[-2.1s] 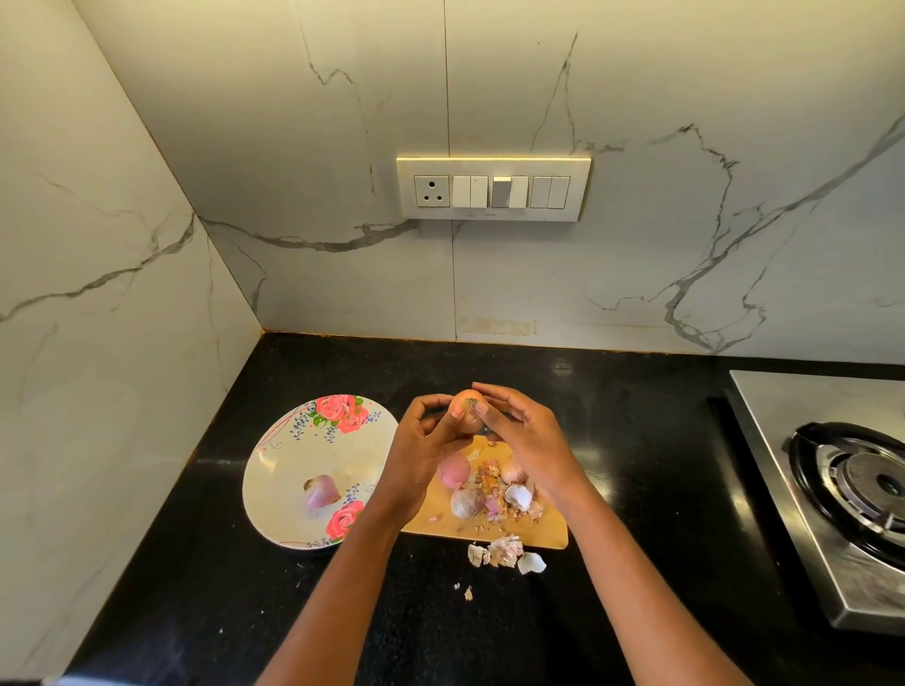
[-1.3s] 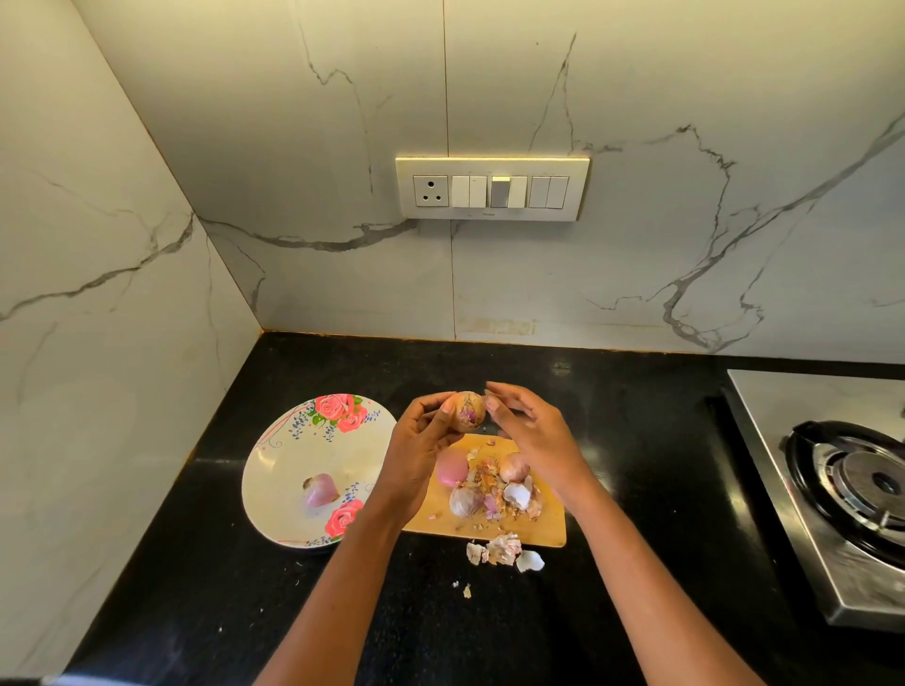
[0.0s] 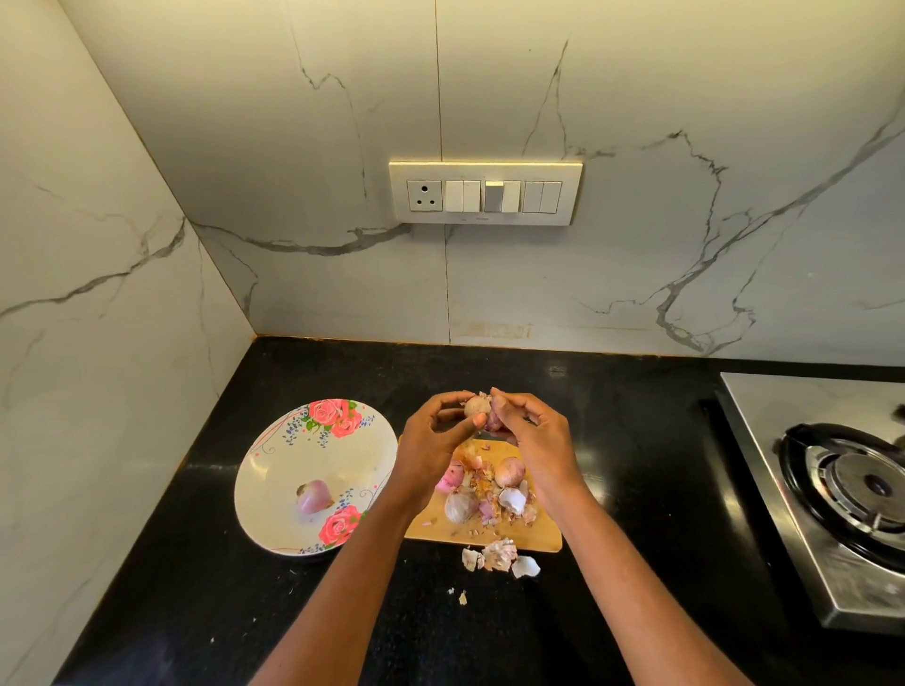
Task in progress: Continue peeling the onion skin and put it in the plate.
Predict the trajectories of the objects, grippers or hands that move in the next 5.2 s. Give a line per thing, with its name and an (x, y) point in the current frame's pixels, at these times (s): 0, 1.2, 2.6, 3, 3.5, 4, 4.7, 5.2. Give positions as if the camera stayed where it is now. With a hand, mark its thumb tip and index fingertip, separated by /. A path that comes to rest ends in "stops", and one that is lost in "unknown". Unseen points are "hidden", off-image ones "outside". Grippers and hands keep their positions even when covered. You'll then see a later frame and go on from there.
small red onion: (481, 412) (468, 416) (470, 401) (472, 397) (472, 398) (467, 392) (468, 394) (481, 390)
left hand: (480, 417)/(471, 394) (469, 423)/(459, 396) (459, 397)/(462, 385) (451, 389)/(463, 394) (466, 399)/(469, 385) (458, 392)/(459, 384) (465, 399)/(459, 381) (473, 407)/(462, 377)
right hand: (497, 403)/(490, 395) (486, 402)/(476, 403) (480, 389)/(472, 384) (467, 406)/(479, 382) (488, 382)/(480, 383) (481, 401)/(484, 385) (483, 391)/(479, 374) (491, 387)/(482, 373)

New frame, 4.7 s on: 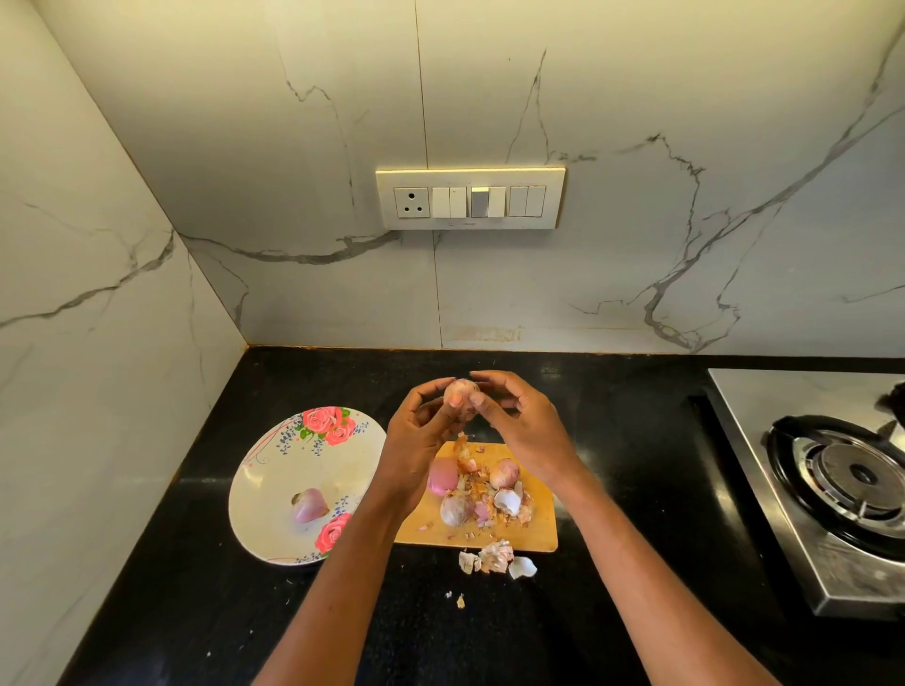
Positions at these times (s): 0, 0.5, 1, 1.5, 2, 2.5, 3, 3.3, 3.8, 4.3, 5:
left hand: (458, 402)/(453, 384) (467, 409)/(455, 380) (472, 410)/(456, 373) (472, 412)/(459, 374) (470, 419)/(459, 380) (468, 419)/(456, 381) (466, 415)/(454, 384) (466, 413)/(465, 379) (446, 402)/(452, 380) (457, 397)/(454, 373) (451, 401)/(450, 378)
right hand: (476, 393)/(472, 377) (484, 389)/(474, 376) (483, 387)/(472, 366) (481, 390)/(478, 385) (501, 380)/(494, 382) (483, 395)/(479, 389) (473, 403)/(470, 377) (489, 379)/(486, 391) (491, 389)/(481, 383) (475, 386)/(471, 374) (484, 394)/(475, 373)

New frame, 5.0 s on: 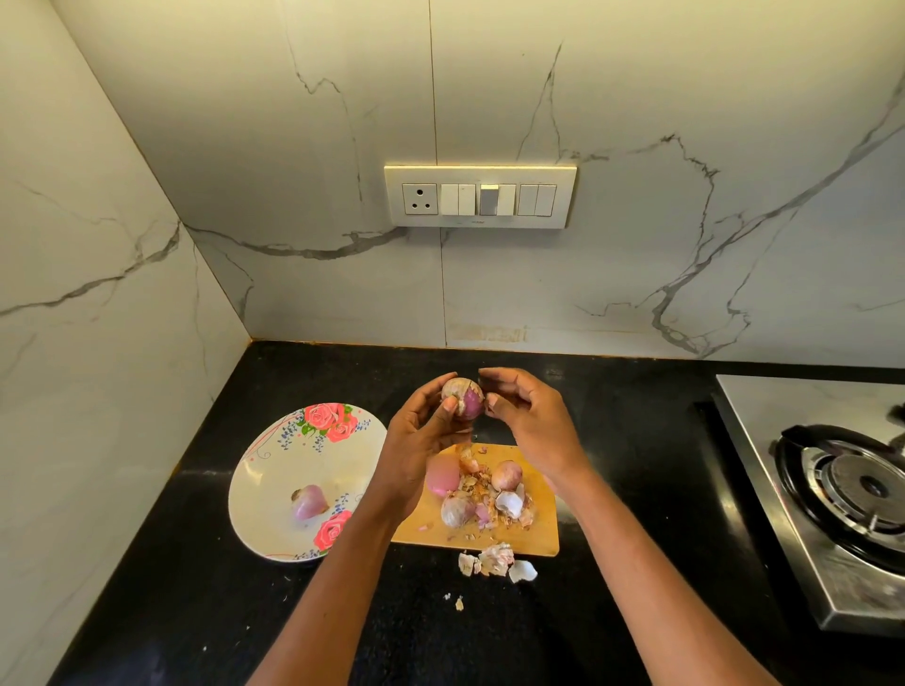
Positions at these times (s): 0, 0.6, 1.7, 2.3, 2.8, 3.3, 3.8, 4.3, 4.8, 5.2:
small red onion: (462, 399) (464, 405) (470, 404) (472, 406) (477, 411) (472, 408) stops
left hand: (455, 400)/(454, 376) (459, 408)/(454, 386) (468, 410)/(460, 386) (474, 421)/(459, 385) (473, 427)/(463, 391) (468, 423)/(460, 390) (460, 414)/(455, 392) (461, 414)/(454, 397) (457, 404)/(456, 386) (461, 408)/(460, 387)
right hand: (489, 393)/(480, 373) (489, 398)/(479, 390) (478, 391)/(471, 385) (479, 393)/(470, 388) (499, 382)/(477, 397) (494, 389)/(475, 396) (487, 398)/(474, 389) stops

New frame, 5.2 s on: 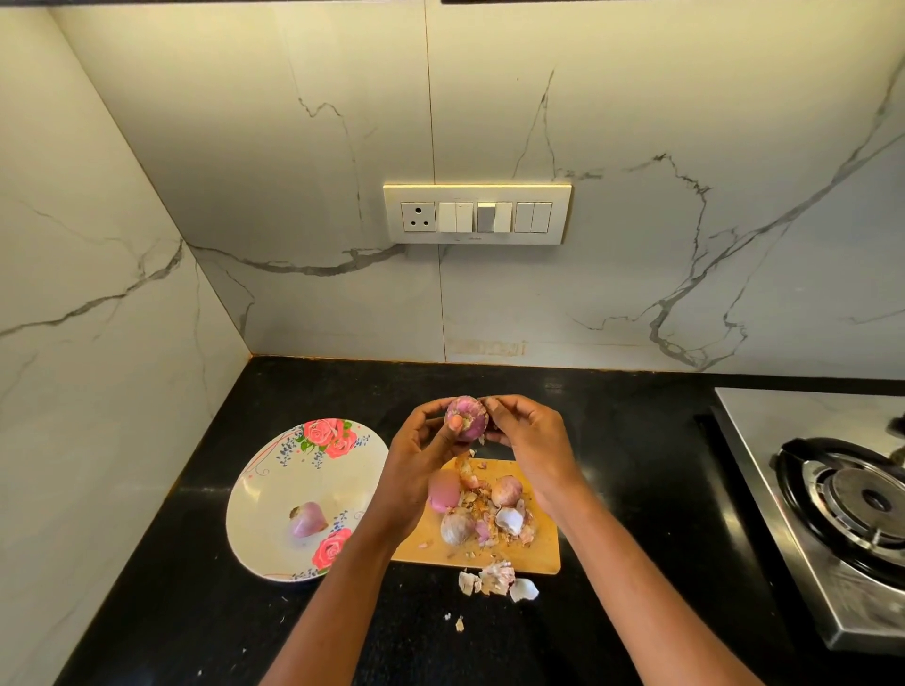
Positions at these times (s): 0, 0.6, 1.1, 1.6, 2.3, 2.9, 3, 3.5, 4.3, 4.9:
left hand: (459, 424)/(458, 402) (452, 416)/(460, 400) (447, 415)/(455, 402) (447, 417)/(459, 403) (438, 416)/(455, 403) (446, 411)/(447, 393) (452, 413)/(453, 393) (448, 412)/(449, 391) stops
right hand: (489, 403)/(477, 402) (483, 406)/(478, 399) (483, 424)/(481, 417) (479, 415)/(475, 405) (473, 414)/(468, 399) stops

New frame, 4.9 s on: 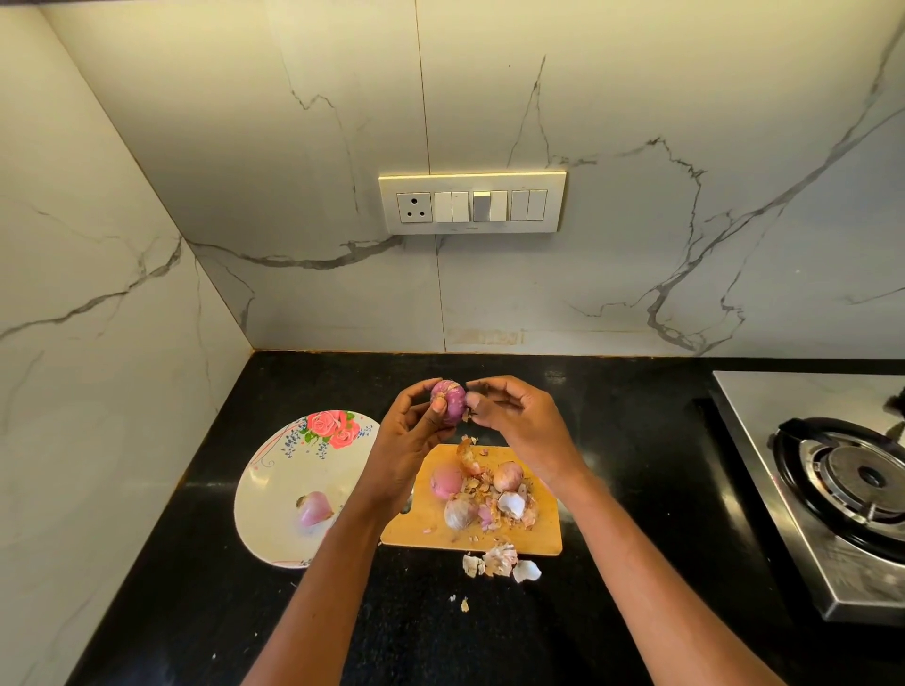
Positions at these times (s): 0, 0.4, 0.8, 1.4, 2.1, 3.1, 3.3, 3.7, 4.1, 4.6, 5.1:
right hand: (471, 398)/(468, 387) (494, 398)/(490, 389) (450, 413)/(461, 392) (453, 408)/(464, 384) (459, 408)/(460, 393) (453, 411)/(458, 396) (471, 404)/(466, 396) (462, 408)/(467, 394) (461, 407)/(465, 397) stops

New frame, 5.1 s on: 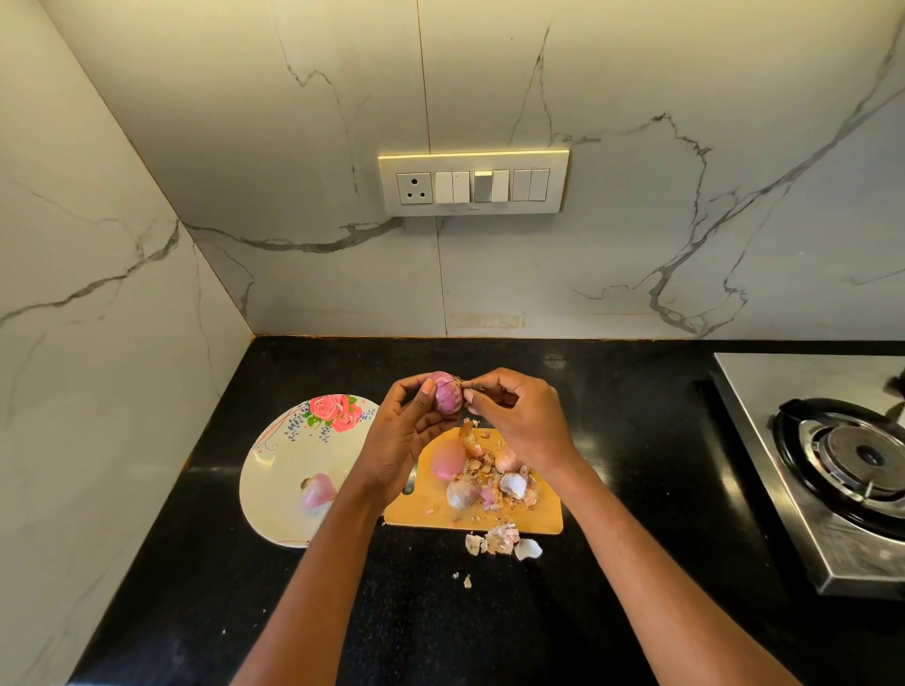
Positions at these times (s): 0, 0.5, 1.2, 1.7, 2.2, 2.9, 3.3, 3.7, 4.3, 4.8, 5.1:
left hand: (432, 387)/(438, 377) (441, 378)/(446, 386) (443, 382)/(451, 378) (442, 382)/(449, 377) (449, 391)/(455, 376) (444, 392)/(454, 378) (441, 397)/(457, 383) (444, 395)/(455, 381) (447, 394)/(448, 378) stops
right hand: (470, 393)/(465, 383) (472, 385)/(468, 367) (470, 389)/(468, 373) (467, 394)/(469, 375) (471, 395)/(471, 382) (475, 399)/(473, 386) (479, 402)/(474, 392) (481, 401)/(474, 390) (471, 396)/(483, 370) (468, 394)/(469, 376) (472, 393)/(472, 387)

